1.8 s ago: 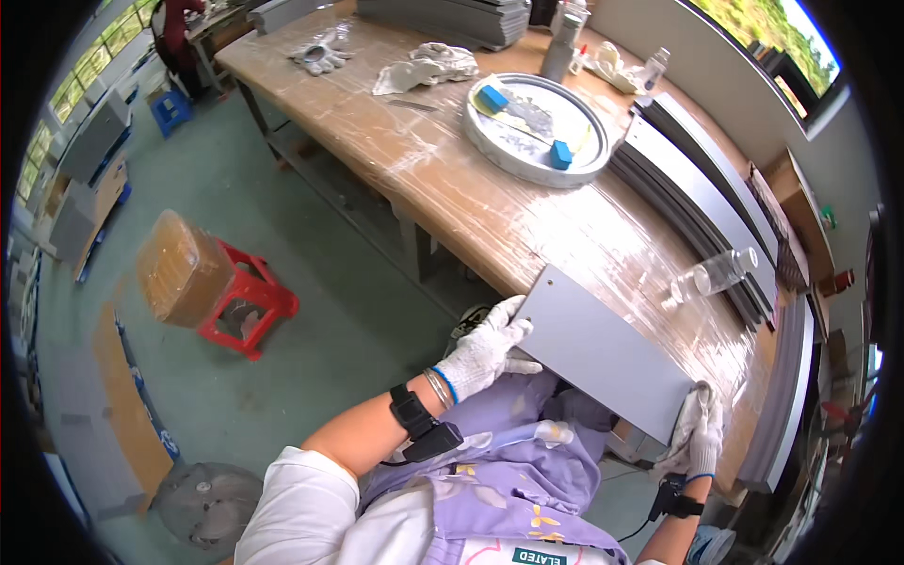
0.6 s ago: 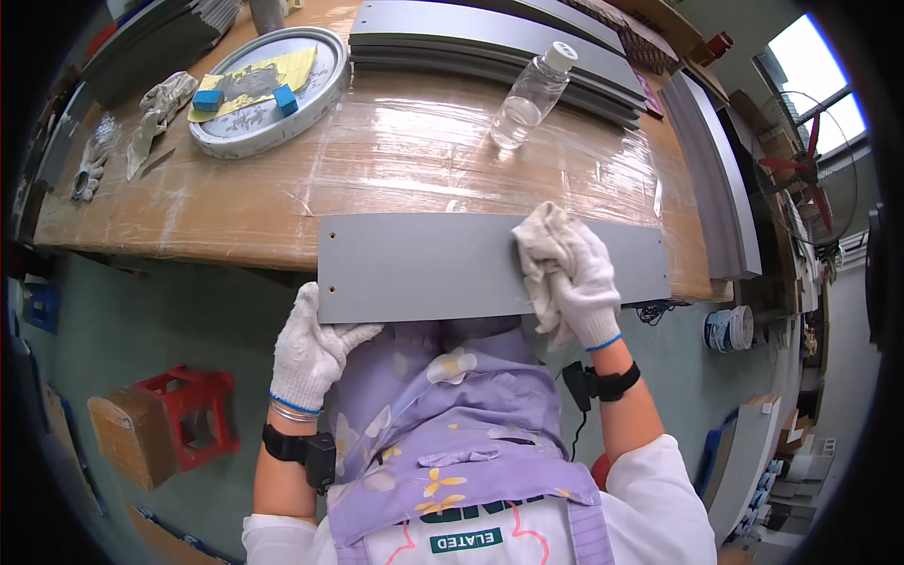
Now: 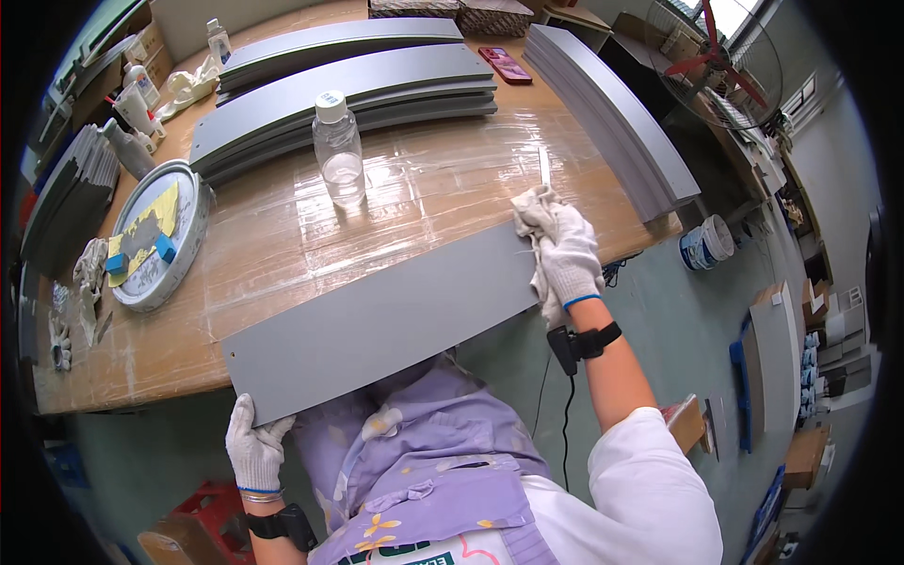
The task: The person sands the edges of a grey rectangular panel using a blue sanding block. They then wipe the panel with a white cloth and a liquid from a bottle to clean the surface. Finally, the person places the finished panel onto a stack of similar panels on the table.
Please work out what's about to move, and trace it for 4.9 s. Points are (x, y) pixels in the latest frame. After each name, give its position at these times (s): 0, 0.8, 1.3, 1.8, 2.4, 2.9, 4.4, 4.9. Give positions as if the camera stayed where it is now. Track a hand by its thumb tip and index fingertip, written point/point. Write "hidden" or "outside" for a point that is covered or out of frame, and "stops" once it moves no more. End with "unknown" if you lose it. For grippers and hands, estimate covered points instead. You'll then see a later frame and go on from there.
grey rectangular panel: (395, 314) (387, 319) (400, 297) (370, 312) (384, 318) stops
white wiping cloth: (540, 240) (508, 270) (306, 331) (386, 335) (452, 298) (450, 296) (450, 293) (447, 300)
clear plastic bottle with white cap: (339, 153) (339, 153) (339, 153) (339, 153) (339, 153) (303, 163) (244, 328) (237, 271)
left hand: (241, 397)/(253, 388) (239, 397)/(253, 388) (221, 422)/(261, 390) (250, 405)/(258, 382) (281, 280)/(234, 236) (344, 188)/(291, 136) (252, 335)/(271, 292) (256, 296)/(227, 236)
right hand: (544, 232)/(556, 207) (515, 260)/(521, 222) (307, 334)/(289, 281) (394, 321)/(363, 278) (458, 276)/(433, 251) (455, 286)/(436, 254) stops

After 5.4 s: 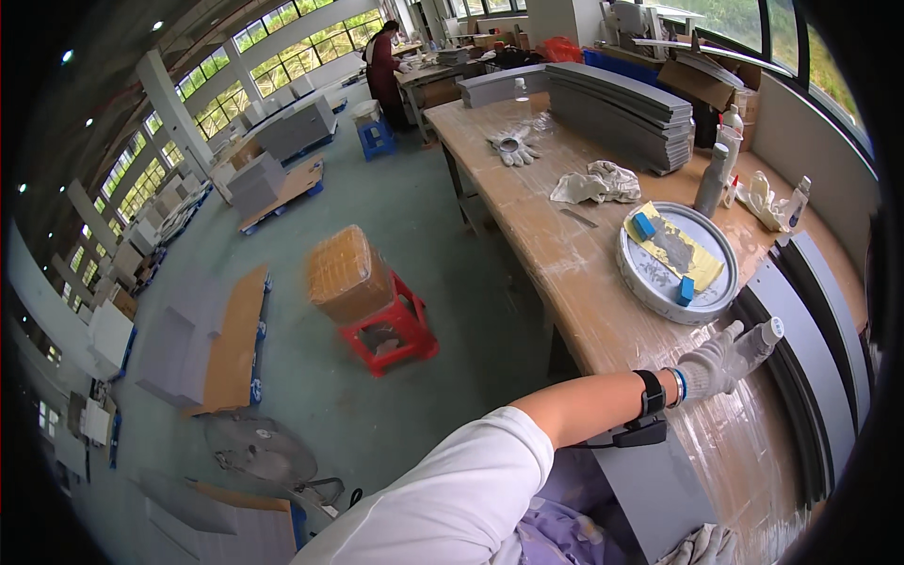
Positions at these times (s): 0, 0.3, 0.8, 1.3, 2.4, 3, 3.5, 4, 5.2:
grey rectangular panel: (657, 494) (657, 494) (662, 506) (655, 505) (670, 518) (672, 489) (663, 505) (659, 526) (689, 522)
white wiping cloth: (695, 545) (700, 547) (669, 528) (673, 518) (634, 438) (606, 490) (636, 501) (701, 564) hidden
left hand: (730, 388)/(737, 325) (617, 412)/(614, 383) (607, 442)/(595, 456) (600, 439)/(591, 454) (604, 448)/(591, 464) (584, 410)/(598, 458) (590, 413)/(603, 451) (600, 414)/(595, 429) (643, 489)/(673, 489)
right hand: (688, 546)/(721, 528) (686, 549)/(725, 523) (686, 514)/(696, 492) (682, 509)/(690, 488) (644, 412)/(648, 394) (616, 484)/(616, 466) (648, 486)/(653, 465) (733, 549)/(750, 540) unknown

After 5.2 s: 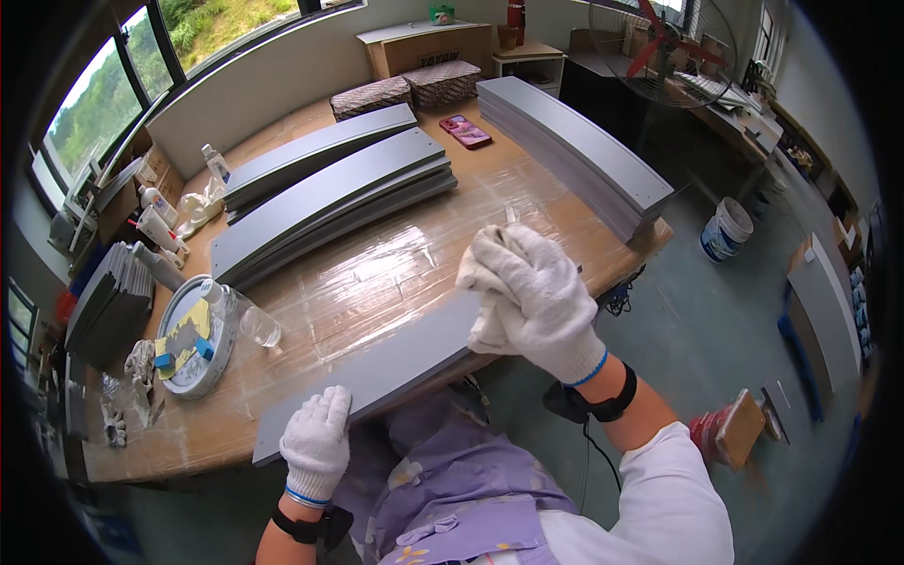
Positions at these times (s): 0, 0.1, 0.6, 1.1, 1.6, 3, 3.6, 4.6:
grey rectangular panel: (410, 356) (479, 303) (421, 303) (403, 330) (399, 378) (355, 392) (375, 387) (425, 360)
white wiping cloth: (490, 290) (379, 332) (539, 215) (577, 250) (523, 293) (337, 442) (389, 392) (405, 390)
left hand: (344, 423)/(344, 394) (346, 397)/(343, 375) (276, 388)/(257, 385) (254, 395)/(267, 393) (306, 445)/(287, 431) (317, 461)/(315, 443) (287, 448)/(307, 440) (287, 442)/(304, 437)
right hand: (489, 286)/(477, 245) (390, 339)/(357, 297) (547, 194)/(535, 176) (575, 212)/(562, 215) (480, 293)/(495, 252) (347, 468)/(319, 459) (390, 393)/(374, 381) (388, 404)/(377, 394)

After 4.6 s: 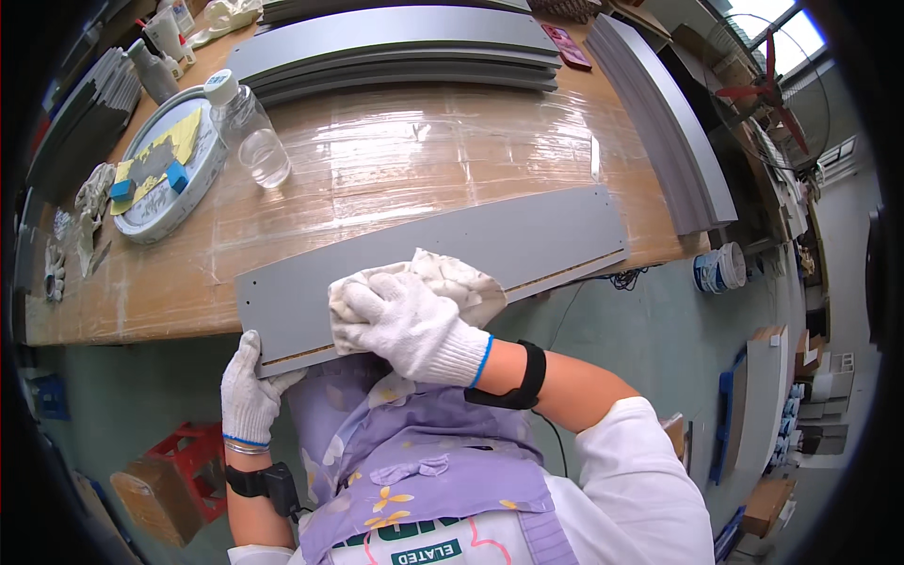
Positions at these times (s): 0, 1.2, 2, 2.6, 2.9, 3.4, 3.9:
grey rectangular panel: (445, 261) (418, 277) (420, 273) (420, 272) (426, 276) (425, 269) (419, 271)
white wiping cloth: (424, 294) (572, 228) (572, 228) (579, 231) (501, 283) (627, 259) (638, 229)
left hand: (246, 331)/(267, 326) (238, 338)/(259, 333) (240, 337)/(259, 332) (242, 335)/(262, 331) (236, 336)/(257, 333) (232, 337)/(249, 331) (218, 338)/(240, 333)
right hand: (398, 307)/(385, 291) (559, 204)/(566, 188) (562, 203)/(567, 189) (571, 202)/(574, 189) (512, 260)/(513, 233) (600, 254)/(604, 233) (645, 219)/(652, 196)

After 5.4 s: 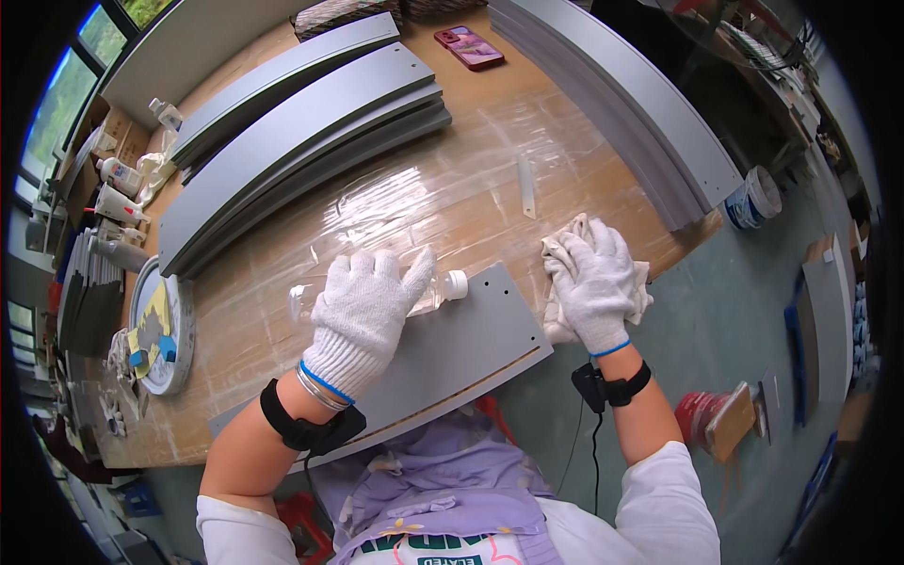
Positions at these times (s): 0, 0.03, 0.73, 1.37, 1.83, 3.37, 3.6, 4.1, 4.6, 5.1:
grey rectangular panel: (410, 360) (410, 360) (410, 360) (410, 360) (410, 360) (369, 390) (362, 391) (379, 384) (357, 392) (314, 407)
white wiping cloth: (576, 275) (577, 275) (576, 279) (577, 280) (562, 368) (522, 309) (468, 360) (553, 298) (496, 316) (413, 353)
clear plastic bottle with white cap: (379, 295) (382, 293) (417, 343) (336, 282) (265, 260) stops
left hand: (394, 301)/(425, 254) (397, 297)/(429, 252) (432, 356)/(465, 313) (353, 304)/(324, 239) (335, 337)/(269, 303) (417, 430)/(387, 362) (413, 426)/(376, 361) (414, 427)/(375, 361) (419, 425)/(370, 355) (246, 454)/(214, 442)
right hand: (555, 265)/(566, 236) (555, 265)/(566, 236) (553, 265)/(566, 237) (560, 263)/(567, 237) (550, 346)/(551, 319) (464, 276)/(461, 271) (443, 315)/(447, 284) (500, 271)/(498, 252) (441, 331)/(434, 285) (360, 365)/(340, 333)

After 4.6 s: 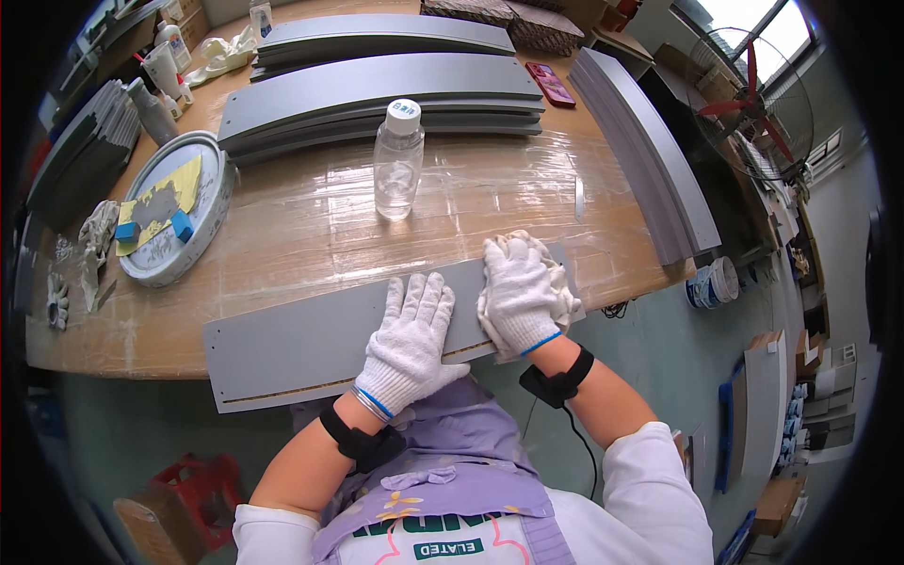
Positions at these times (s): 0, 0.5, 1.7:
grey rectangular panel: (388, 332) (359, 328) (443, 299)
white wiping cloth: (530, 294) (461, 303) (338, 293)
left hand: (464, 366)/(444, 286) (237, 374)/(198, 352) (121, 315)/(142, 301)
right hand: (492, 289)/(498, 249) (422, 297)/(414, 261) (479, 292)/(449, 289)

